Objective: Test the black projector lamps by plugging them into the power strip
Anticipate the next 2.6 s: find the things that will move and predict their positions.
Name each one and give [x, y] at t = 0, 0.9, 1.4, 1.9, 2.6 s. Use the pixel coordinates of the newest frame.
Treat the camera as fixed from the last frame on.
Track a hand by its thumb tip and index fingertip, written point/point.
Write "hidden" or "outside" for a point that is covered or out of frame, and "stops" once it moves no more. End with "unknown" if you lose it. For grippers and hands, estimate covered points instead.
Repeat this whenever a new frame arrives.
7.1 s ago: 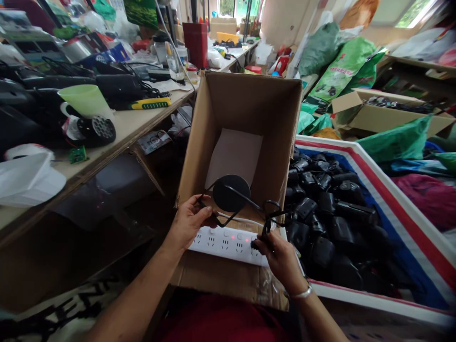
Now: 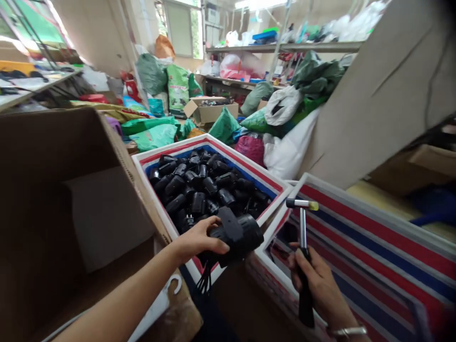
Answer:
black projector lamp: [237, 237] [260, 251] [259, 247] [240, 238] [253, 250]
small mallet with yellow tip: [304, 252] [306, 263] [314, 268] [305, 260] [286, 246]
left hand: [227, 251]/[232, 228] [255, 266]/[250, 258] [256, 263]/[248, 256] [226, 231]/[247, 250] [257, 276]/[250, 241]
right hand: [295, 255]/[290, 249] [319, 280]/[309, 255] [320, 287]/[314, 266] [304, 275]/[300, 265] [261, 274]/[276, 244]

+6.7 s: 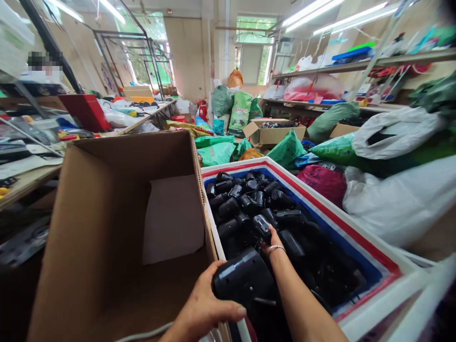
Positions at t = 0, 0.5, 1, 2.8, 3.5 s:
black projector lamp: [244, 282] [238, 271] [255, 265] outside outside
black projector lamp: [263, 228] [305, 231] [303, 236] stops
left hand: [244, 314]/[235, 267] [236, 302]/[232, 263] [252, 301]/[243, 249] outside outside
right hand: [270, 221]/[264, 226] [300, 233]/[292, 234] unknown

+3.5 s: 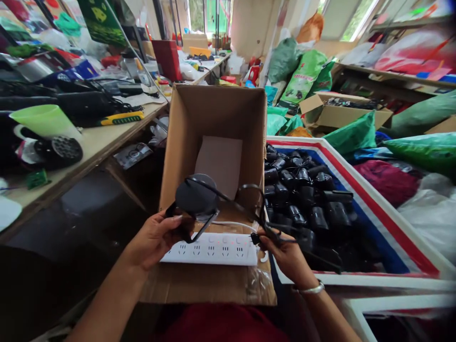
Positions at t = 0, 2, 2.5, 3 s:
black projector lamp: [196, 198] [196, 201] [201, 205] [233, 223]
left hand: [186, 218]/[185, 214] [185, 209]/[178, 197] [185, 210]/[180, 200] [211, 230]/[216, 227]

